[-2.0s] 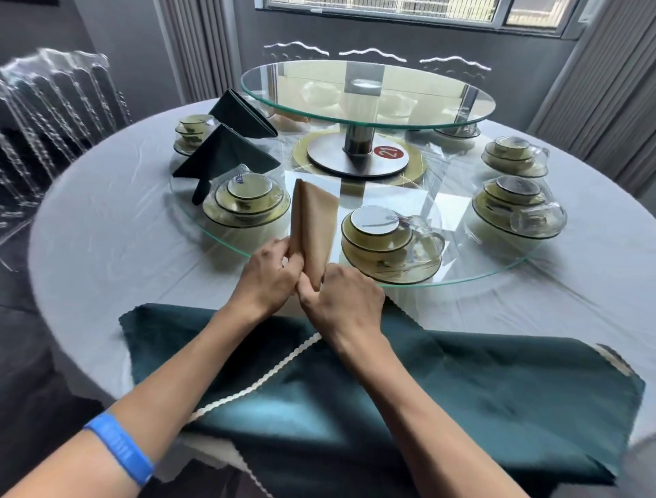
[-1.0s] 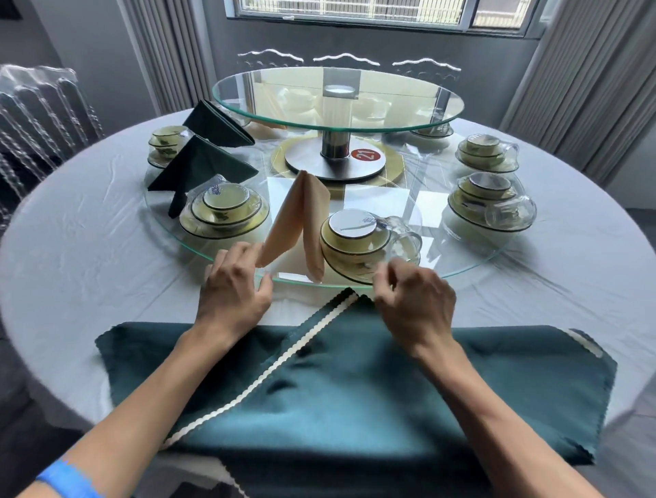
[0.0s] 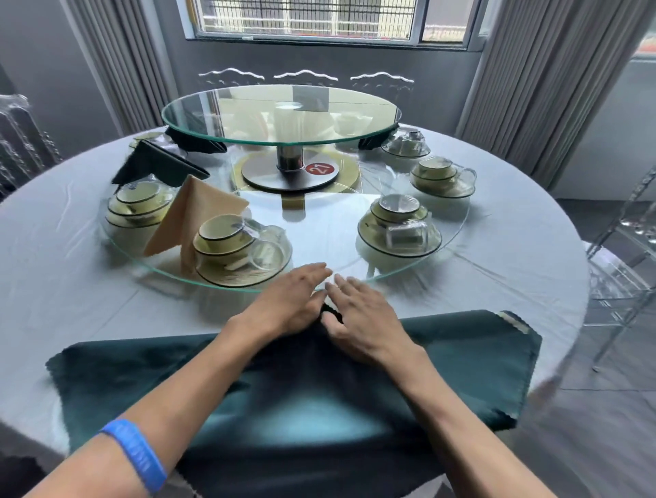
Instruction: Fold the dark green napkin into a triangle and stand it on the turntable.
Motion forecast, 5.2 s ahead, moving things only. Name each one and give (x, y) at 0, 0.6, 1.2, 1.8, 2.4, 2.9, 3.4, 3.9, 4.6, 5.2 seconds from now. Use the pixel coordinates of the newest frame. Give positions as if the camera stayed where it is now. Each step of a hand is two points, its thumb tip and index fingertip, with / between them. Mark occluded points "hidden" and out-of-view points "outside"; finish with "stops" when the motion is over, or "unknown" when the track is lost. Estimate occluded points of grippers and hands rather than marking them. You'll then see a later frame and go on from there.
dark green napkin: (313, 395) (313, 395) (319, 401) (331, 381) (319, 337) (318, 337) (316, 342) (319, 343) (327, 331) (321, 332)
unfolded beige napkin: (516, 322) (516, 322) (280, 334) (284, 319) (156, 276) (156, 289) stops
second dark green napkin: hidden hidden hidden hidden (132, 289) (150, 283) stops
left hand: (325, 286)/(332, 264) (245, 295)/(252, 270) (257, 431)/(260, 363) (221, 395)/(224, 365) (257, 278)/(264, 264) outside/(265, 406) (218, 497)/(258, 440) (176, 386)/(195, 349) (108, 304)/(99, 301) (148, 373)/(155, 330)
right hand: (324, 310)/(326, 282) (358, 339)/(368, 325) (372, 363)/(392, 373) (432, 322)/(425, 322) (351, 215)/(347, 196) (355, 416)/(352, 371) (377, 429)/(376, 378) (361, 417)/(368, 377) (303, 413)/(309, 371) (301, 415)/(308, 370)

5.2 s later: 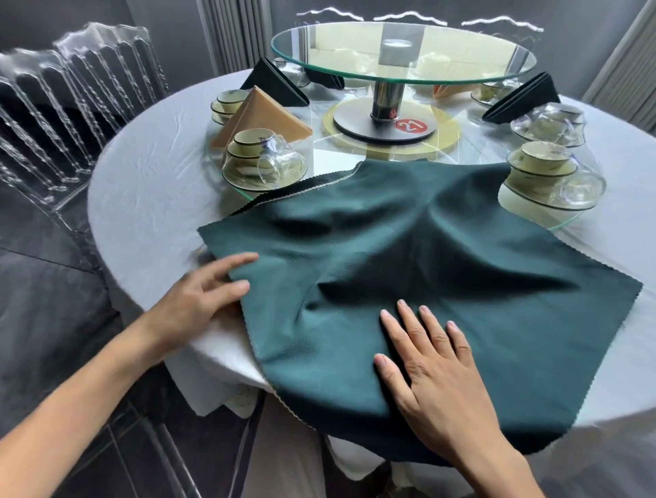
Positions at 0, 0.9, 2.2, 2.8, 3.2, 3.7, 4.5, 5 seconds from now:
dark green napkin: (405, 287) (421, 271) (400, 289) (390, 277) (400, 275) (439, 317) (408, 274) (426, 313)
left hand: (255, 283)/(261, 248) (309, 292)/(323, 255) (270, 253)/(273, 234) (288, 351)/(326, 329) (316, 325)/(337, 321) (356, 325)/(335, 342) (343, 335)/(361, 311) (356, 398)/(349, 361)
right hand: (381, 357)/(389, 319) (533, 393)/(497, 328) (560, 395)/(493, 342) (537, 345)/(509, 319) (513, 347)/(512, 324) (614, 401)/(602, 417) (516, 359)/(496, 323) (581, 416)/(525, 377)

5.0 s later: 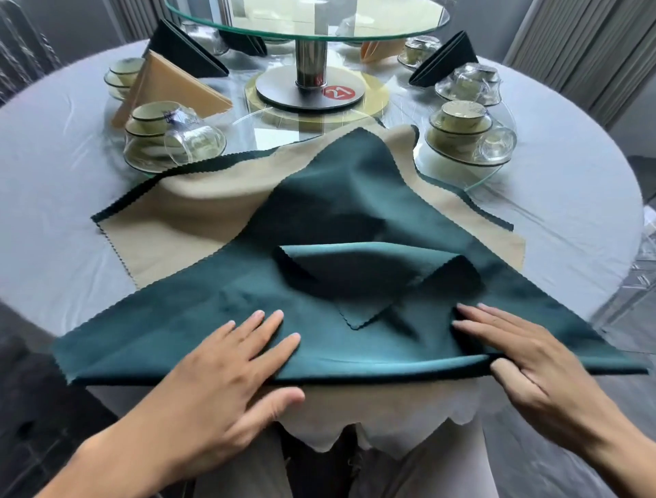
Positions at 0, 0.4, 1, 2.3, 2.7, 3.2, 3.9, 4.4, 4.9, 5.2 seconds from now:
dark green napkin: (354, 282) (342, 270) (335, 257) (340, 261) (335, 246) (339, 249) (337, 252) (344, 259) (333, 257) (343, 253)
left hand: (287, 380)/(283, 343) (302, 363)/(298, 309) (350, 371)/(358, 335) (348, 368)/(353, 320) (359, 341)/(359, 317) (356, 348)/(356, 309) (366, 341)/(368, 300) (121, 343)/(133, 284) (84, 299)/(93, 284) (103, 216)/(102, 201)
right hand: (496, 356)/(450, 329) (413, 287)/(395, 249) (374, 154)/(368, 145) (376, 160)/(388, 161) (382, 152)/(385, 159) (348, 306)/(349, 273) (379, 320)/(386, 286) (376, 332)/(384, 293) (354, 349)/(367, 300) (291, 347)/(294, 337)

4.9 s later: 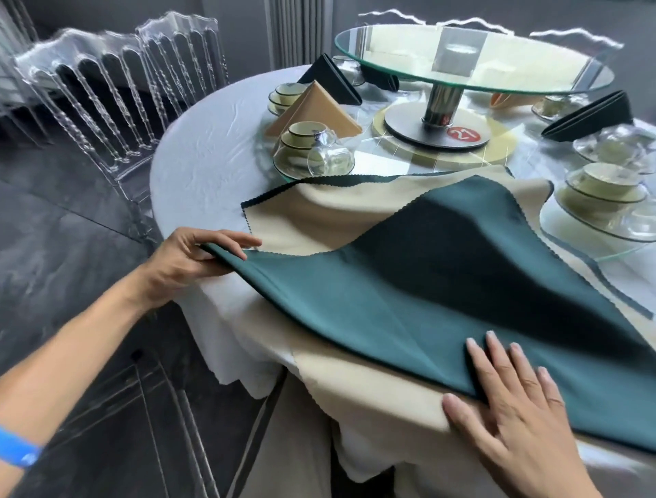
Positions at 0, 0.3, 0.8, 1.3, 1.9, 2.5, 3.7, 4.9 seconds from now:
dark green napkin: (451, 293) (470, 293) (466, 338) (462, 333) (445, 324) (445, 321) (454, 335) (408, 311)
left hand: (243, 269)/(248, 259) (294, 212)/(294, 201) (393, 228)/(401, 219) (402, 241)/(403, 227) (327, 300)/(330, 263) (331, 299)/(327, 280) (426, 458)/(444, 404) (350, 408)/(396, 379)
right hand: (448, 388)/(466, 344) (384, 364)/(390, 355) (407, 408)/(418, 364) (405, 387)/(399, 356) (401, 378)/(403, 346) (400, 378)/(402, 343) (438, 463)/(446, 382) (464, 239)/(468, 207)

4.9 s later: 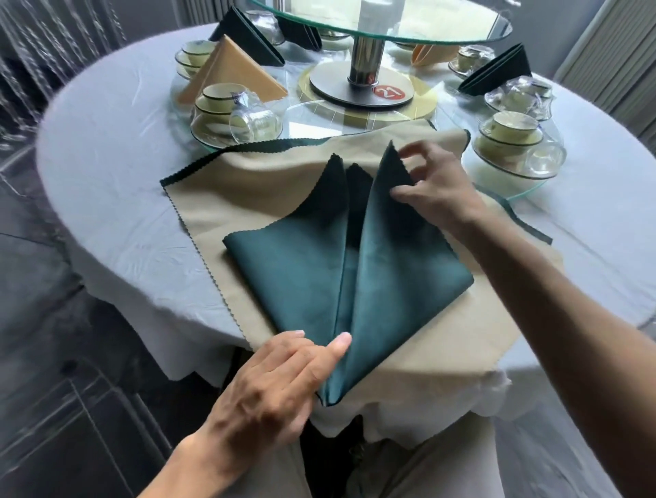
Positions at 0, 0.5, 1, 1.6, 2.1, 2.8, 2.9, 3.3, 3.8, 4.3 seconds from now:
dark green napkin: (348, 267) (337, 269) (329, 270) (329, 272) (331, 268) (388, 306) (377, 318) (368, 311) (375, 294) (385, 274)
left hand: (304, 368)/(341, 331) (276, 371)/(326, 343) (290, 354)/(334, 339) (291, 355)/(334, 341) (302, 338)/(325, 323) (380, 190)/(394, 180) (374, 221)/(385, 221) (344, 260)/(336, 261) (331, 240)/(342, 234) (337, 228)/(354, 213)
right hand: (394, 191)/(394, 159) (379, 199)/(377, 166) (372, 206)/(377, 173) (416, 299)/(411, 259) (371, 349)/(360, 304) (487, 252)/(447, 244) (448, 261)/(430, 259) (432, 275)/(433, 285) (442, 254)/(433, 252) (467, 259)/(455, 245)

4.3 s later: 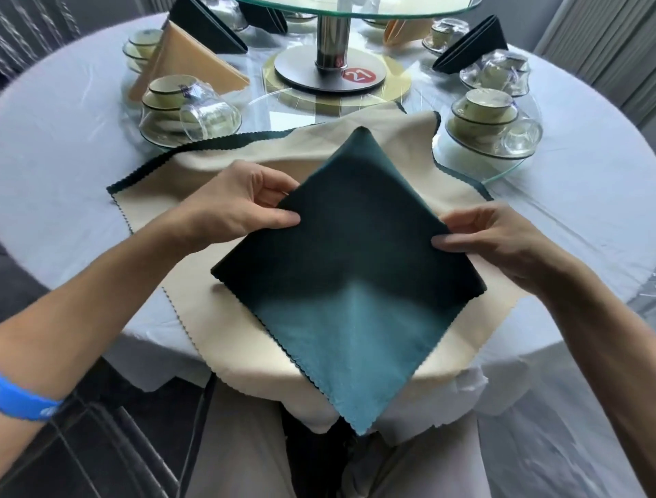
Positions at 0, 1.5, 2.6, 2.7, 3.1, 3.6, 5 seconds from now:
dark green napkin: (352, 275) (361, 331) (368, 314) (363, 305) (351, 317) (361, 320) (373, 312)
left hand: (295, 230)/(312, 212) (336, 285)/(328, 275) (367, 367)/(356, 312) (364, 350)/(364, 297) (260, 291)/(262, 246) (343, 286)/(386, 285) (341, 355)/(353, 284)
right hand: (438, 253)/(424, 238) (384, 266)/(396, 272) (392, 337)/(388, 295) (363, 358)/(356, 309) (358, 364)/(352, 319) (357, 363)/(352, 318) (403, 367)/(406, 302)

